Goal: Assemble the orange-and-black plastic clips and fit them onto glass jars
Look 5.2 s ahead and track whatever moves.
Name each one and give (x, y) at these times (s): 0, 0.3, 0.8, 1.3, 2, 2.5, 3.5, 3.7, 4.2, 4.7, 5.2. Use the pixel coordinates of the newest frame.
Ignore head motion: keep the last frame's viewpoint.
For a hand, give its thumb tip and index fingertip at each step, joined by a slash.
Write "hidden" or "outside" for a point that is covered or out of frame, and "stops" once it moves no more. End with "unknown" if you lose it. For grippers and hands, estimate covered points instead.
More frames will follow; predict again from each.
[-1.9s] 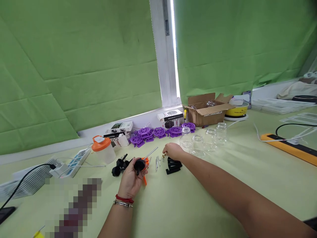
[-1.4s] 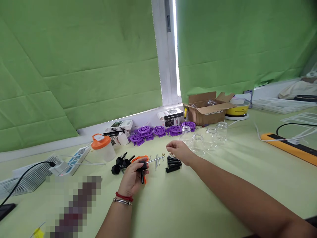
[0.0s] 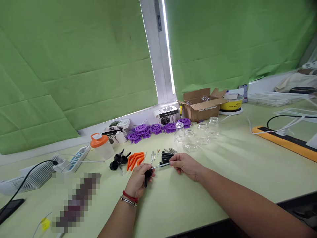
right hand: (169, 164)/(171, 163) (170, 164)/(172, 162) (169, 163)/(172, 165) (168, 161)/(173, 168) (169, 162)/(172, 166) (168, 160)/(173, 169) (168, 163)/(172, 165) (168, 161)/(173, 168) (168, 164)/(171, 164) (168, 163)/(171, 165) (168, 159)/(173, 167)

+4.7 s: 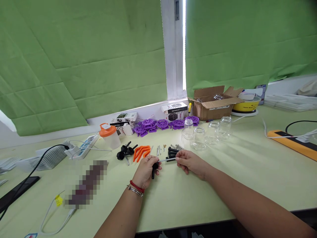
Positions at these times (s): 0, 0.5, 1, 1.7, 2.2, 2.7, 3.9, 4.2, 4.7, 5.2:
black plastic cap with metal rod: (155, 167) (155, 166) (155, 167) (156, 167) (144, 160) hidden (109, 168) stops
black plastic cap with metal rod: (120, 155) (120, 155) (120, 155) (120, 155) (120, 155) (120, 155) (130, 147) (146, 152) (144, 151) (153, 166)
left hand: (159, 157)/(158, 160) (159, 157)/(158, 161) (160, 158)/(159, 161) (160, 158)/(159, 161) (149, 159)/(147, 158) (119, 160)/(114, 164) (133, 147)/(129, 144) (149, 153)/(147, 145) (148, 154)/(148, 147) (153, 172)/(159, 164)
right hand: (175, 158)/(178, 160) (176, 154)/(179, 162) (177, 158)/(178, 160) (177, 158)/(179, 161) (176, 158)/(177, 161) (175, 159)/(177, 163) (174, 159)/(176, 161) (171, 145)/(168, 147) (167, 145)/(164, 146) (178, 157)/(178, 155)

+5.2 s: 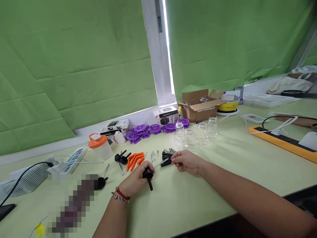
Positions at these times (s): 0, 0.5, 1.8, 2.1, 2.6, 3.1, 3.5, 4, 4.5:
right hand: (172, 161)/(172, 160) (175, 166)/(173, 163) (171, 162)/(175, 166) (171, 162)/(175, 168) (170, 160)/(176, 169) (171, 162)/(173, 164) (171, 159)/(175, 167) (173, 163)/(175, 166) (172, 163)/(173, 164)

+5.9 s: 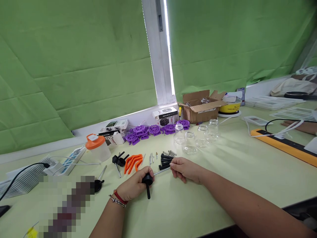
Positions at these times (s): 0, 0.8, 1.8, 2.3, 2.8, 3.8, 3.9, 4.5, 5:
black plastic cap with metal rod: (147, 180) (147, 180) (107, 176) (110, 178) hidden hidden hidden (109, 180) (109, 180)
black plastic cap with metal rod: (121, 162) (121, 162) (121, 162) (121, 162) (121, 162) (123, 162) (124, 162) (129, 159) (134, 159)
left hand: (147, 187)/(154, 179) (148, 188)/(154, 180) (107, 181)/(110, 175) (113, 182)/(115, 174) (119, 169)/(115, 161) (123, 161)/(121, 161) (124, 160)/(122, 160) (136, 161)/(131, 154) (138, 165)/(137, 153)
right hand: (170, 166)/(174, 171) (170, 168)/(174, 172) (168, 164)/(170, 172) (168, 165)/(171, 172) (168, 166)/(172, 173) (169, 167)/(173, 173) (169, 167)/(172, 173) (168, 159)/(167, 161) (159, 153)/(156, 156)

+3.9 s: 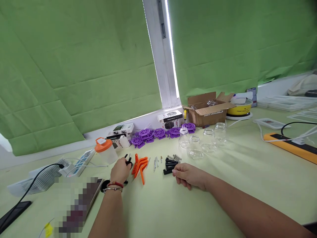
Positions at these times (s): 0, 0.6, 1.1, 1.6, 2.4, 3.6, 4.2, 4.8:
black plastic cap with metal rod: (129, 165) (135, 162) (140, 163) (139, 165) (149, 178) (153, 181) stops
left hand: (130, 163)/(128, 163) (141, 164)/(137, 157) (143, 168)/(142, 156) (138, 158)/(141, 156) (155, 168)/(152, 172) (157, 172)/(156, 176) stops
right hand: (173, 171)/(177, 178) (173, 163)/(171, 165) (164, 156)/(161, 159) (163, 152)/(162, 154) (174, 168)/(175, 167) (175, 169)/(177, 169) (174, 168)/(178, 170) (173, 166)/(177, 171)

